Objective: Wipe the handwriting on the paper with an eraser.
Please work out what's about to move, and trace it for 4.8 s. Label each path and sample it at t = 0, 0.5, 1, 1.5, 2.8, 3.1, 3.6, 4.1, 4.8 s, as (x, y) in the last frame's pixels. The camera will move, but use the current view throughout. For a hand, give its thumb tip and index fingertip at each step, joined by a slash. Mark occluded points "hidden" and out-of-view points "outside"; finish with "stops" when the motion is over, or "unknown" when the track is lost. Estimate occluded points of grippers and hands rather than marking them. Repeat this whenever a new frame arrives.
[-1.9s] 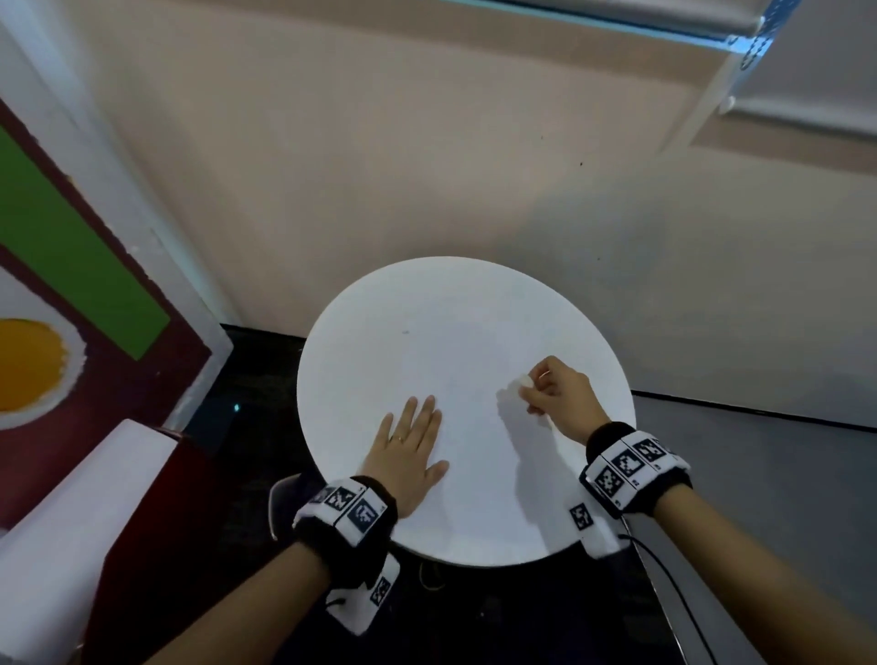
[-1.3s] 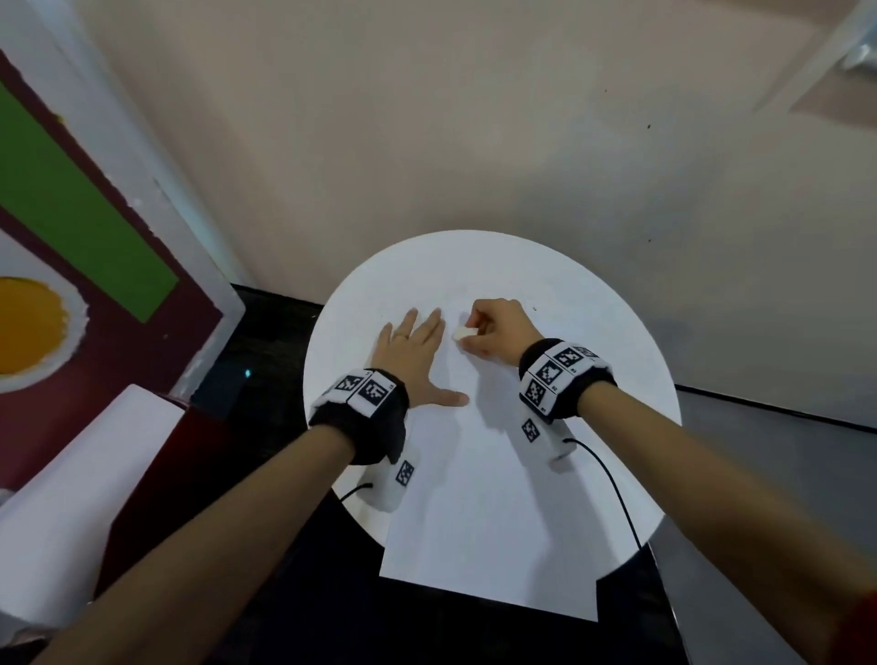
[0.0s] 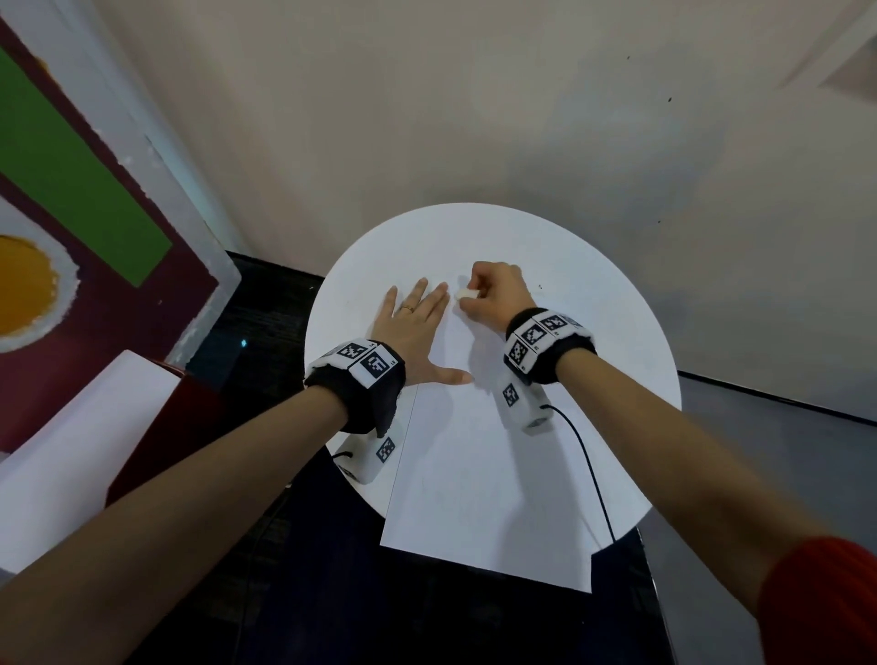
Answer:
small white eraser: (467, 293) (469, 319) (471, 298) (475, 320) (480, 302) (471, 297) (462, 301) (544, 300) (492, 314)
left hand: (471, 374)/(444, 290) (471, 373)/(442, 289) (470, 381)/(445, 286) (479, 370)/(451, 282) (480, 371)/(452, 281) (482, 370)/(453, 281) (481, 372)/(454, 282) (529, 378)/(533, 328) (486, 355)/(458, 289)
right hand: (469, 305)/(479, 298) (468, 325)/(480, 319) (468, 306)/(481, 301) (472, 333)/(490, 320) (476, 314)/(493, 306) (466, 312)/(483, 302) (455, 315)/(472, 305) (534, 303)/(552, 307) (485, 320)/(502, 310)

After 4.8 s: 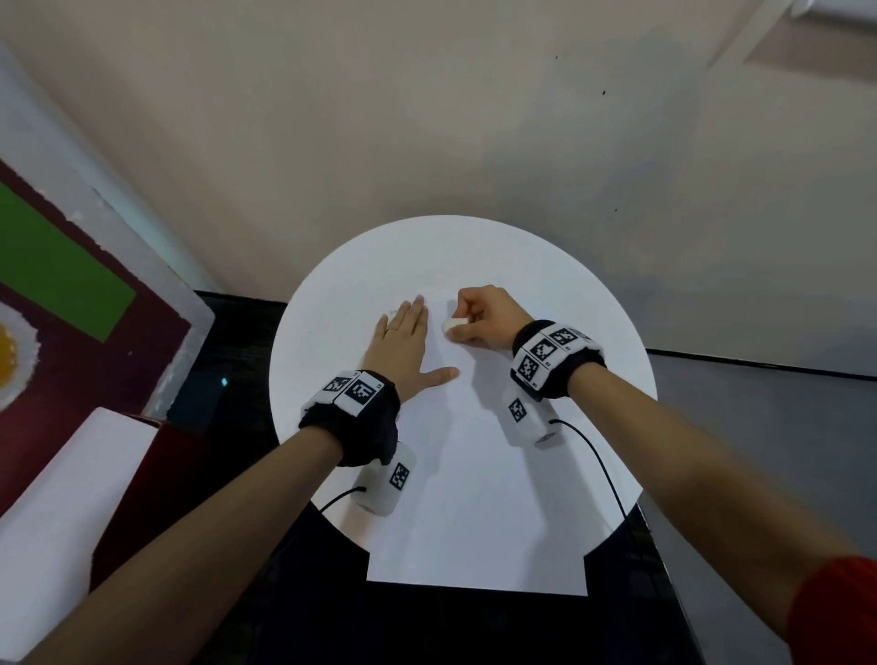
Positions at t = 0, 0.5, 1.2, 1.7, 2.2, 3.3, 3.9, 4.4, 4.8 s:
small white eraser: (456, 325) (434, 310) (450, 305) (458, 312) (460, 319) (476, 314) (474, 313) (512, 309) (504, 314)
left hand: (455, 367)/(421, 304) (458, 368)/(411, 300) (458, 368)/(410, 299) (460, 364)/(420, 294) (459, 365)/(428, 297) (459, 366)/(435, 296) (459, 368)/(437, 297) (465, 363)/(444, 300) (460, 352)/(413, 303)
right hand: (451, 332)/(466, 321) (430, 317)/(445, 312) (445, 314)/(455, 310) (458, 322)/(468, 312) (459, 328)/(472, 316) (471, 327)/(486, 320) (474, 324)/(485, 316) (506, 310)/(523, 314) (498, 319)/(514, 317)

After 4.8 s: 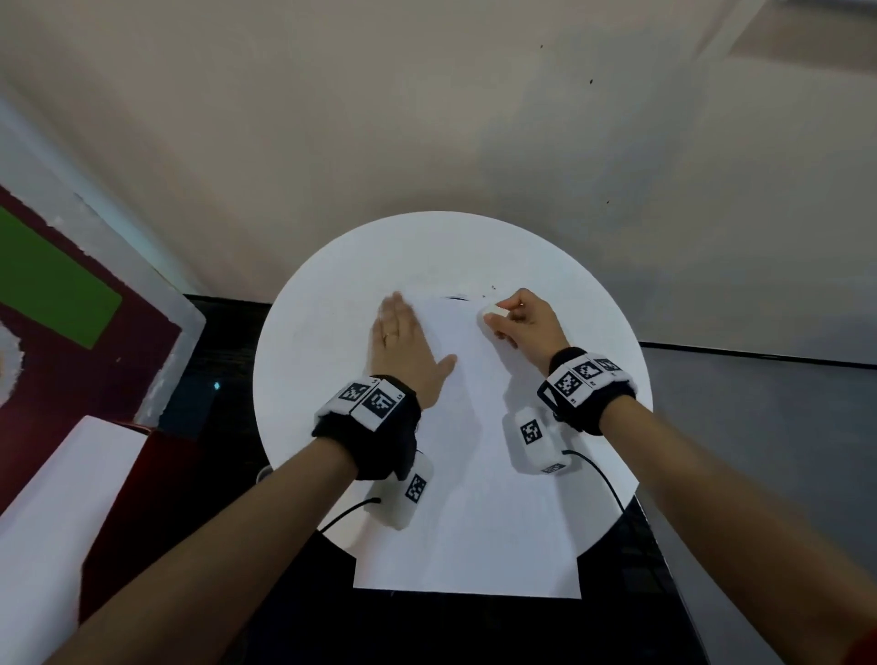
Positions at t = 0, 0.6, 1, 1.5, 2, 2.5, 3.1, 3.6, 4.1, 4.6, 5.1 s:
small white eraser: (493, 311) (460, 329) (471, 309) (479, 315) (481, 328) (489, 313) (489, 340) (492, 315) (495, 332) (494, 334) (544, 322)
left hand: (449, 351)/(400, 302) (471, 374)/(430, 304) (472, 376)/(438, 305) (473, 378)/(453, 309) (474, 374)/(447, 306) (486, 374)/(461, 304) (489, 371)/(462, 311) (487, 379)/(467, 312) (488, 380)/(468, 313) (487, 381)/(463, 314) (508, 372)/(494, 321)
right hand: (487, 316)/(503, 314) (456, 336)/(469, 325) (466, 319)/(481, 312) (475, 326)/(488, 317) (476, 336)/(491, 325) (484, 322)/(500, 315) (485, 353)/(502, 337) (487, 330)/(502, 319) (493, 339)/(508, 327) (487, 344)/(504, 328) (540, 317)/(553, 318)

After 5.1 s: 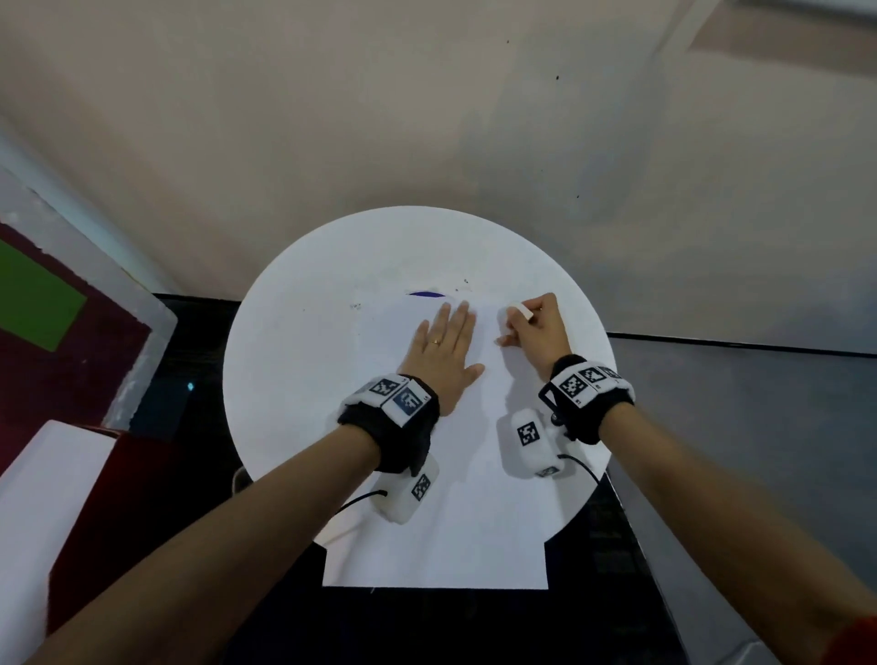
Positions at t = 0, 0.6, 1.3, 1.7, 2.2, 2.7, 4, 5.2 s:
small white eraser: (515, 314) (509, 315) (474, 329) (482, 312) (488, 312) (485, 319) (505, 320) (520, 324)
left hand: (481, 363)/(467, 313) (418, 349)/(379, 308) (490, 379)/(452, 304) (487, 377)/(452, 304) (488, 377)/(459, 304) (488, 378)/(459, 303) (503, 369)/(478, 309) (528, 375)/(495, 308)
right hand: (512, 309)/(524, 310) (508, 315)/(518, 312) (469, 337)/(482, 327) (476, 323)/(490, 316) (482, 325)/(496, 316) (483, 328)/(495, 321) (500, 329)/(516, 323) (513, 334)/(530, 327)

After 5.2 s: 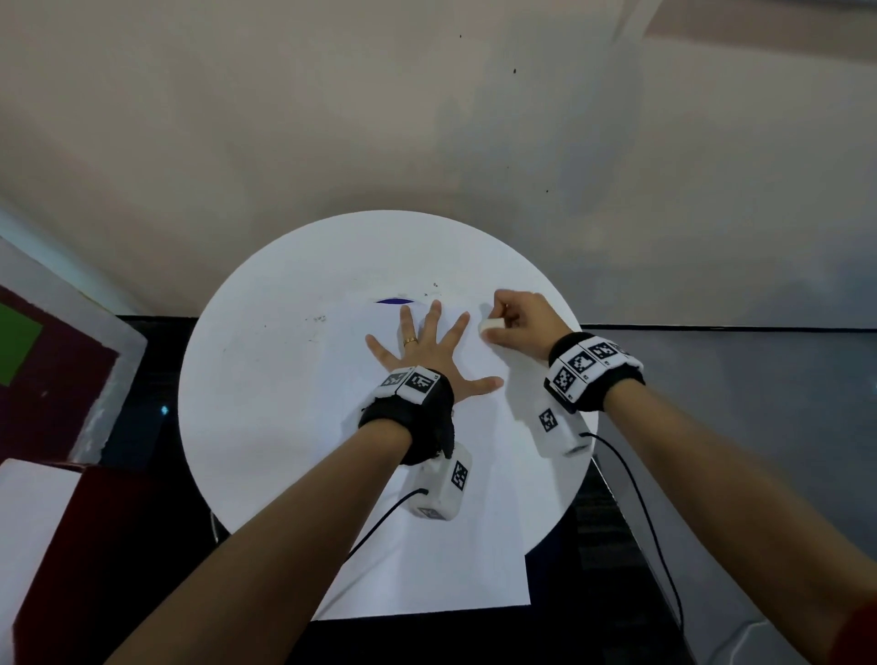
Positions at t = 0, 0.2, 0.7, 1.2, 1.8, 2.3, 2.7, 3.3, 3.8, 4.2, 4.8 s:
small white eraser: (492, 326) (494, 347) (500, 350) (488, 336) (480, 337) (505, 304) (500, 307) (504, 307) (504, 309) (385, 325) (356, 363)
left hand: (503, 379)/(466, 311) (505, 380)/(466, 311) (506, 381)/(466, 311) (506, 383)/(466, 311) (479, 382)/(439, 311) (480, 385)/(437, 318) (466, 375)/(432, 333) (495, 407)/(505, 363) (410, 367)/(400, 326) (334, 404)/(337, 325) (352, 406)/(342, 312)
right hand: (486, 337)/(503, 329) (489, 353)/(506, 341) (493, 356)/(508, 344) (482, 344)/(498, 335) (471, 346)/(489, 335) (498, 307)/(505, 310) (493, 312)/(501, 315) (500, 310)/(509, 322) (501, 313)/(511, 323) (384, 333)/(393, 334) (355, 375)/(361, 364)

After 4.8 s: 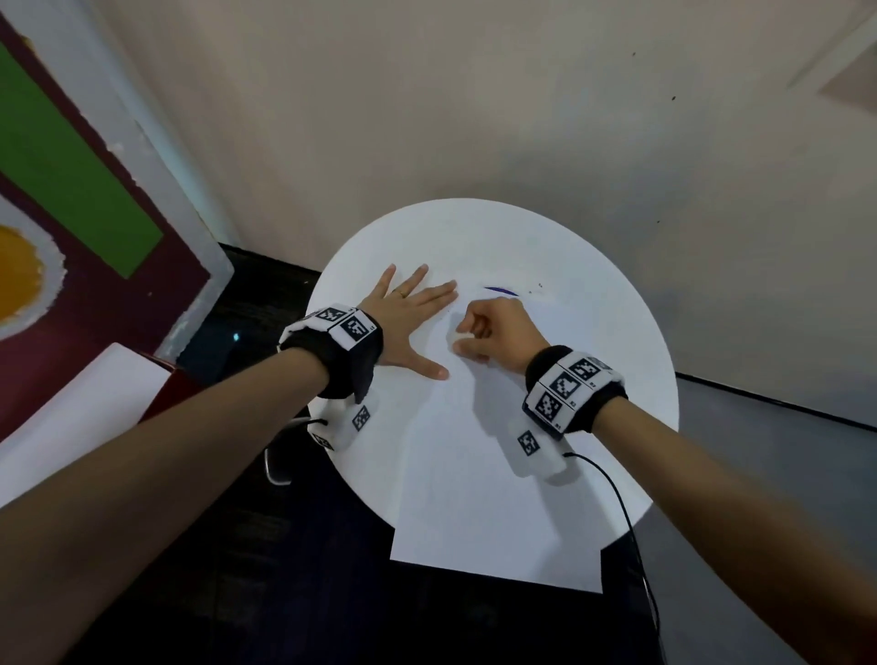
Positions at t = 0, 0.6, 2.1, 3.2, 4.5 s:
small white eraser: (462, 337) (452, 338) (467, 354) (473, 308) (483, 346)
left hand: (448, 376)/(455, 288) (447, 380)/(456, 288) (448, 383)/(457, 288) (448, 384)/(456, 288) (468, 386)/(479, 300)
right hand: (457, 348)/(468, 339) (451, 347)/(463, 342) (464, 361)/(477, 353) (470, 312)/(485, 309) (479, 353)/(495, 348)

